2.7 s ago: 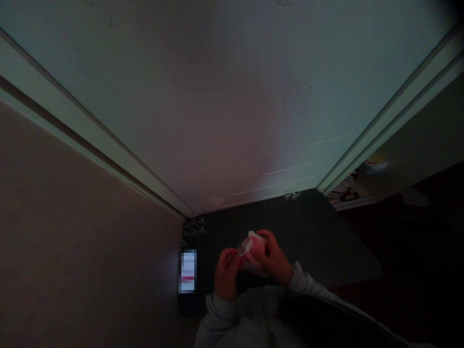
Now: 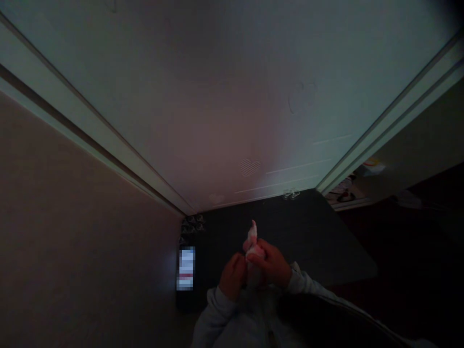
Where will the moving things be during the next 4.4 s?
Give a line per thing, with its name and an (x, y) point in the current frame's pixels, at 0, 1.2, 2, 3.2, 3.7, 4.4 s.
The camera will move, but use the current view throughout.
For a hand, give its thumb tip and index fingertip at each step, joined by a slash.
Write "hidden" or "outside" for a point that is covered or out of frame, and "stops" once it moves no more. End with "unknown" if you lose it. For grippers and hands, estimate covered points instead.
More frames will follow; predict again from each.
pink and white cloth: (253, 252) (261, 249) stops
left hand: (246, 256)/(247, 270) (248, 257)/(249, 254) (249, 265)/(249, 250) (245, 256)/(242, 252) (248, 262)/(245, 253) (252, 267)/(247, 257)
right hand: (249, 255)/(248, 254) (258, 244)/(256, 246) (254, 247)/(253, 242) (256, 248)/(251, 246) (250, 251)/(251, 244) (251, 250)/(251, 246)

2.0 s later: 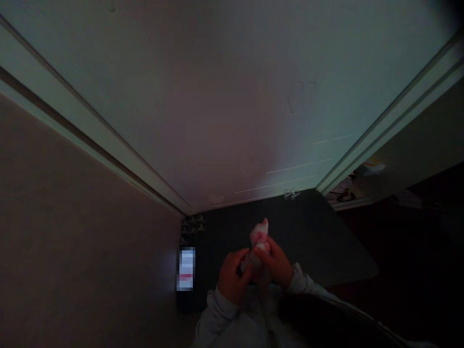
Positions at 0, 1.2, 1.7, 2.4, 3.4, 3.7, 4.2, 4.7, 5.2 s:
left hand: (250, 265)/(250, 251) (245, 257)/(242, 252) (249, 262)/(245, 253) (253, 267)/(247, 257) (249, 259)/(247, 259) (254, 267)/(250, 262) (254, 266)/(249, 254) (245, 255)/(247, 258) (252, 262)/(247, 257)

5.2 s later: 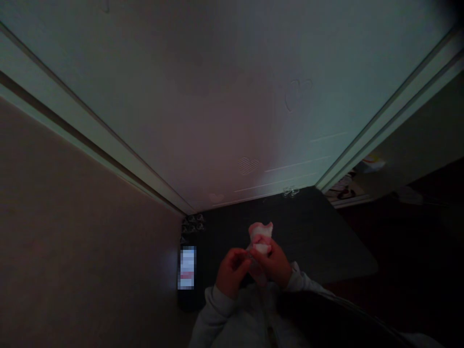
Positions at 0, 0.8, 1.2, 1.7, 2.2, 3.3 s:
pink and white cloth: (261, 246) (262, 243) (262, 243) (264, 249) (265, 255) (258, 247)
small clear stemmed glass: (249, 253) (253, 258) (254, 257) (258, 258) (258, 255) (244, 252)
left hand: (251, 260)/(247, 255) (255, 268)/(253, 261) (256, 269)/(253, 262) (259, 271)/(257, 265) (252, 263)/(248, 259) (236, 256)/(238, 253)
right hand: (250, 251)/(254, 243) (252, 243)/(254, 245) (257, 238)/(257, 250) unknown

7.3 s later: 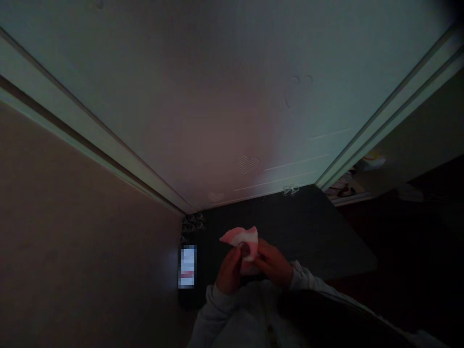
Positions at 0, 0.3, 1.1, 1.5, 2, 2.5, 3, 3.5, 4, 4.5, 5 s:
pink and white cloth: (244, 244) (243, 246) (245, 250) (245, 251) (242, 246) (242, 247) (244, 249) (246, 250) (247, 254) (243, 252) (242, 248)
small clear stemmed glass: (244, 250) (242, 252) (258, 262) (258, 263) (254, 253) (242, 251) (247, 252) (249, 253) (243, 253) stops
left hand: (238, 246)/(248, 245) (236, 246)/(248, 242) (253, 257)/(256, 251) (253, 258)/(256, 256) (250, 254)/(249, 242) (238, 246)/(244, 240) stops
right hand: (249, 258)/(240, 255) (250, 257)/(239, 253) (244, 269)/(246, 266) (243, 272)/(246, 270) (241, 263)/(243, 258) (247, 262)/(239, 259) (246, 261)/(239, 249) (245, 262)/(239, 247) (247, 254)/(242, 254) (243, 261)/(235, 249) (244, 258)/(235, 247)

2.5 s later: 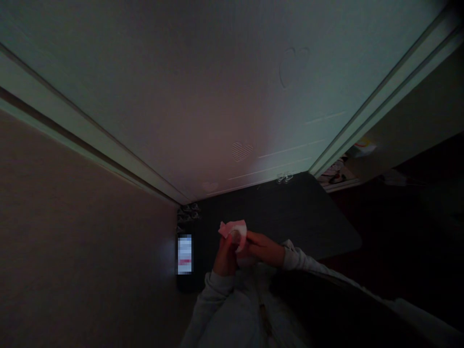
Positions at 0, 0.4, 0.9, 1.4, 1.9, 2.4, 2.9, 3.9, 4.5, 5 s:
pink and white cloth: (236, 234) (238, 235) (240, 237) (241, 240) (237, 239) (237, 235) (243, 233) (247, 230) (248, 228) (252, 240)
right hand: (241, 247)/(233, 245) (240, 247)/(233, 236) (239, 248)/(233, 234) (241, 240)/(236, 241) (237, 247)/(229, 236) (238, 244)/(229, 234) (243, 237)/(239, 224) (246, 230)/(243, 220) (248, 229)/(242, 226) (248, 228)/(244, 227)

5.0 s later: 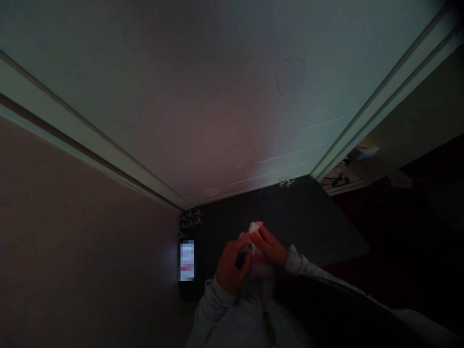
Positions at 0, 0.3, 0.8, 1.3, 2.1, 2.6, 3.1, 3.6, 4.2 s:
pink and white cloth: (255, 246) (255, 251) (254, 245) (251, 246) (254, 251) (252, 247) (253, 250) (257, 252) (257, 257)
left hand: (246, 257)/(249, 242) (246, 257)/(245, 240) (245, 255)/(238, 235) (245, 254)/(238, 237) (242, 254)/(235, 236) (242, 255)/(238, 236) (243, 256)/(240, 238) (240, 256)/(236, 237) (241, 258)/(232, 236)
right hand: (251, 234)/(247, 233) (247, 236)/(247, 245) (246, 239)/(244, 236) (247, 254)/(244, 242) (255, 241)/(248, 248) (246, 247)/(243, 242) (245, 247)/(245, 244) (251, 252)/(250, 246) (257, 254)/(253, 249)

